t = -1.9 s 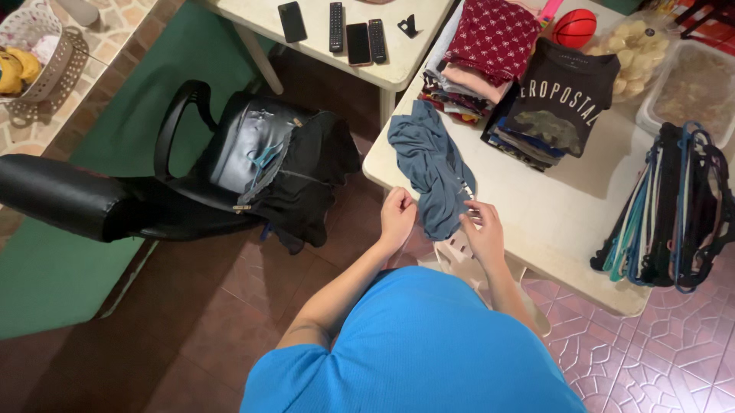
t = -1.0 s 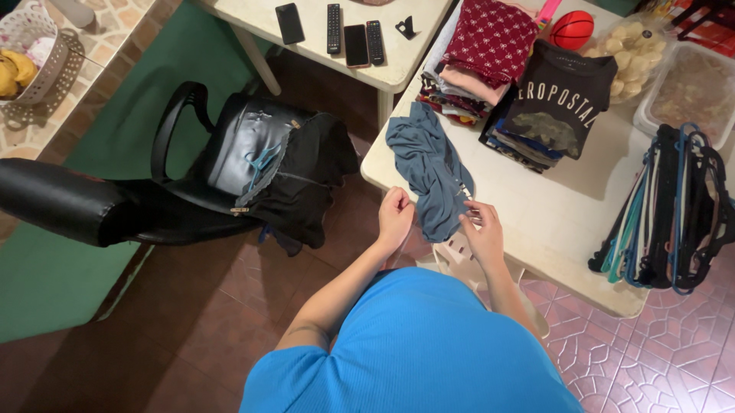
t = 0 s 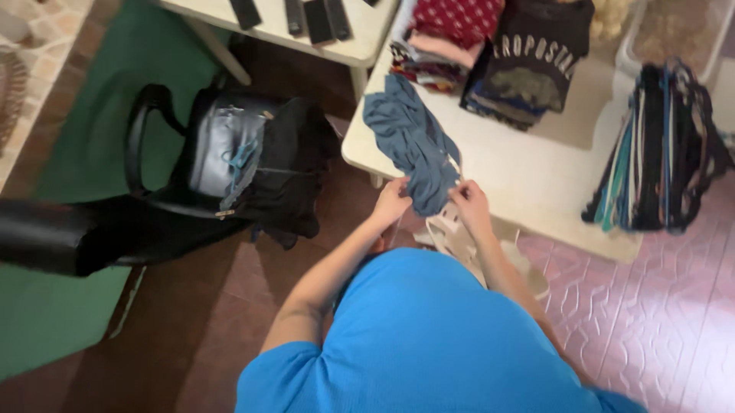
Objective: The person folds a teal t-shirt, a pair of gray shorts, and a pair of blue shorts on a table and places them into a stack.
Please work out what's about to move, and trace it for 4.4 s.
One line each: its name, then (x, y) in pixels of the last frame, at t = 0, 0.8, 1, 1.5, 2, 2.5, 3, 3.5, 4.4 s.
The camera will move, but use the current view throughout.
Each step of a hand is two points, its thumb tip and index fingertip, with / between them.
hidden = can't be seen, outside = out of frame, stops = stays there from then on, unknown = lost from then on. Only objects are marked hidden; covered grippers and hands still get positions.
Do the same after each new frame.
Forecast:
teal t-shirt with GYOZA print: (413, 145) (457, 177) (468, 217) (453, 158) (433, 189) (448, 172) (474, 215) (450, 182) (435, 152)
left hand: (409, 197)/(408, 175) (469, 208)/(471, 197) (458, 206)/(480, 199) (371, 133)/(375, 116) (385, 179)/(385, 171) (432, 171)/(443, 174) (415, 215)/(427, 195) (428, 191)/(423, 157) (366, 147)/(368, 129)
right hand: (451, 191)/(456, 193) (487, 209)/(488, 197) (486, 193)/(489, 187) (582, 209)/(577, 195) (515, 192)/(514, 184) (414, 231)/(417, 208) (501, 199)/(499, 179) (487, 198)/(497, 173) (501, 181)/(517, 180)

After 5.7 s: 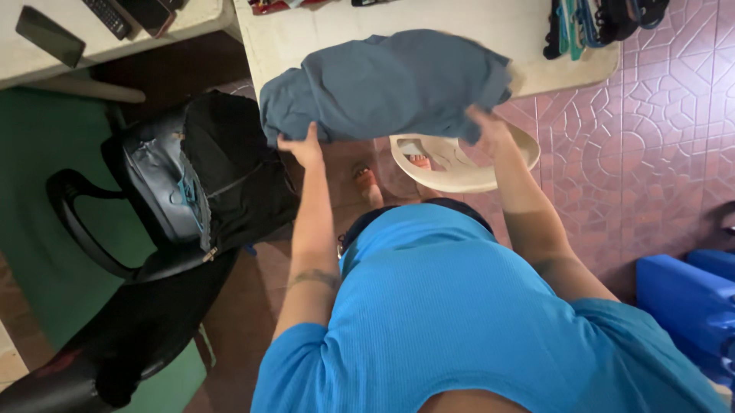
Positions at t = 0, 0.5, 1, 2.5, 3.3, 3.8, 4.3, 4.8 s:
teal t-shirt with GYOZA print: (388, 89) (387, 94) (393, 89) (467, 93) (381, 90) (386, 69) (380, 89) (403, 82)
left hand: (317, 119)/(282, 125) (265, 106)/(268, 101) (306, 116)/(263, 88) (363, 118)/(335, 89) (237, 56)/(243, 63) (137, 52)/(132, 43) (45, 79)/(11, 66) (178, 89)/(178, 53)
right hand: (470, 108)/(477, 115) (484, 112)/(477, 111) (517, 76)/(508, 77) (557, 34)/(564, 32) (527, 86)/(523, 74) (670, 5)/outside outside/(712, 8) (661, 13)/(642, 8)

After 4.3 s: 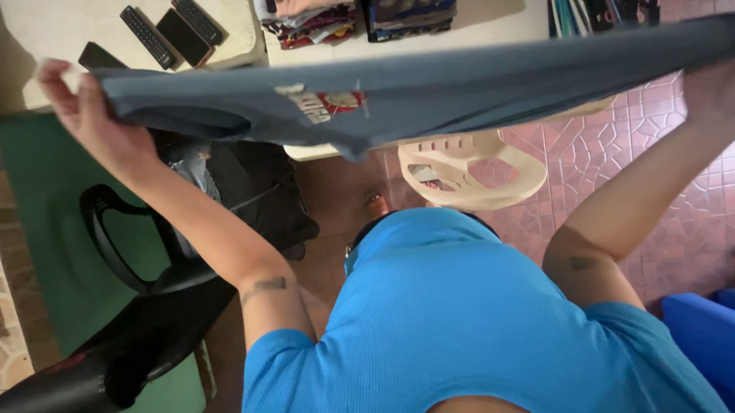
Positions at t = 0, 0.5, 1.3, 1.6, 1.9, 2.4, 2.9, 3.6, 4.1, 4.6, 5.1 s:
teal t-shirt with GYOZA print: (396, 98) (418, 93) (340, 137) (341, 139) (375, 111) (388, 96) (394, 90) (405, 106) (412, 107) (425, 103) (435, 98)
left hand: (94, 84)/(67, 72) (209, 97)/(212, 64) (192, 101)/(196, 82) (187, 105)/(193, 84) (181, 98)/(180, 86) (168, 93)/(164, 76) (128, 38)/(112, 17) (283, 164)/(273, 162) (306, 141)/(307, 138) (315, 119)/(349, 133) (334, 120)/(331, 123)
right hand: outside/(718, 25) (667, 30)/(648, 25) (502, 143)/(515, 147) (509, 120)/(517, 128) (592, 81)/(565, 71) (586, 89)/(593, 58) (671, 44)/(699, 23) (540, 117)/(543, 112) (406, 112)/(403, 102) (350, 124)/(350, 118) (392, 114)/(413, 102)

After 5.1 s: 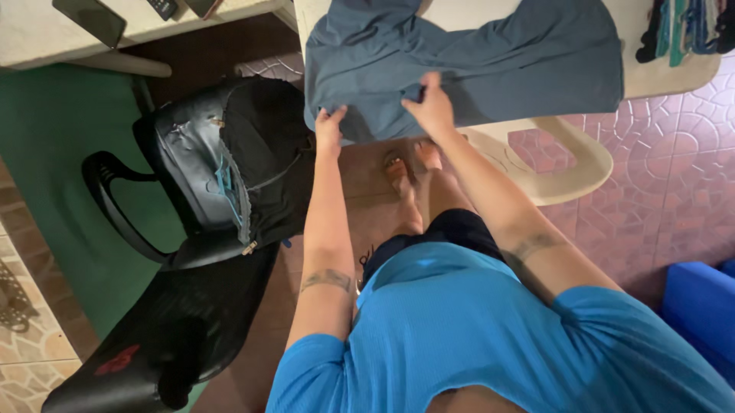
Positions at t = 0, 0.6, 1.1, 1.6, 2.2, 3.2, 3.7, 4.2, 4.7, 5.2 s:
teal t-shirt with GYOZA print: (459, 76) (440, 82) (435, 78) (441, 73) (442, 81) (441, 70) (449, 77) (430, 85) (399, 85) (402, 82)
left hand: (339, 103)/(335, 101) (322, 54)/(297, 31) (291, 9)/(290, 4) (295, 73)/(275, 68) (323, 74)/(317, 83) (345, 94)/(345, 58) (325, 86)/(340, 56) (370, 120)/(358, 70) (453, 99)/(443, 84) (502, 73)/(488, 62)
right hand: (407, 96)/(432, 81) (528, 26)/(517, 7) (581, 2)/outside (584, 62)/(590, 42) (407, 72)/(409, 62) (474, 72)/(477, 62) (589, 74)/(604, 72) (549, 87)/(568, 77) (473, 106)/(477, 96) (521, 79)/(524, 72)

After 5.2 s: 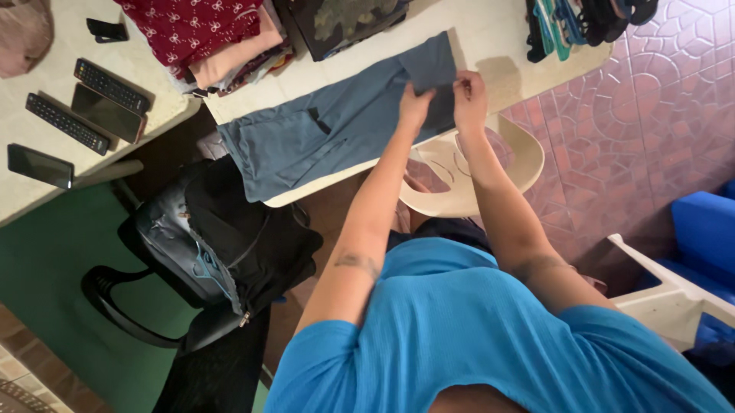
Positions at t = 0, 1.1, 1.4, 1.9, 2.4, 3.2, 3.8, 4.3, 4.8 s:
teal t-shirt with GYOZA print: (342, 118) (366, 123) (350, 126) (339, 124) (345, 111) (356, 11) outside outside outside
left hand: (435, 85)/(421, 76) (416, 111)/(423, 111) (318, 134)/(319, 125) (298, 133)/(281, 115) (317, 103)/(286, 84) outside outside outside (322, 14)/outside
right hand: (457, 83)/(458, 76) (455, 133)/(434, 94) (442, 134)/(424, 111) (395, 123)/(392, 105) (381, 109)/(406, 77) (384, 103)/(337, 84) (354, 46)/(335, 27) outside outside

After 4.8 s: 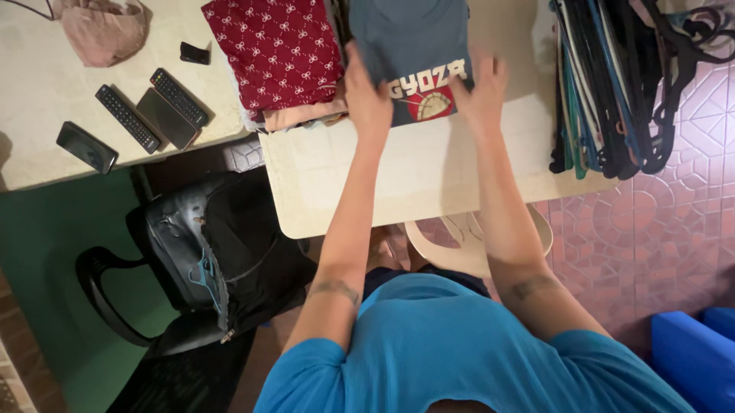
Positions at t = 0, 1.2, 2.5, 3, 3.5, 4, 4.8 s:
teal t-shirt with GYOZA print: (413, 57) (456, 85) stops
dark gray shorts: (255, 244) (255, 244) (323, 329) (366, 338) (390, 322) (367, 305) (415, 316)
blue hanger with clips: (208, 275) (208, 275) (289, 299) (355, 319) (370, 287) (297, 277) (465, 280)
left hand: (382, 84)/(350, 49) (288, 276)/(276, 268) (212, 326)/(173, 301) (273, 363)/(258, 359) (334, 347)/(314, 321) (252, 344)/(246, 334) (405, 314)/(388, 290)
right hand: (452, 83)/(467, 57) (297, 236)/(284, 225) (317, 304)/(320, 295) (386, 290)/(386, 284) (447, 273)/(437, 243) (451, 241)/(431, 214) (501, 294)/(526, 252)

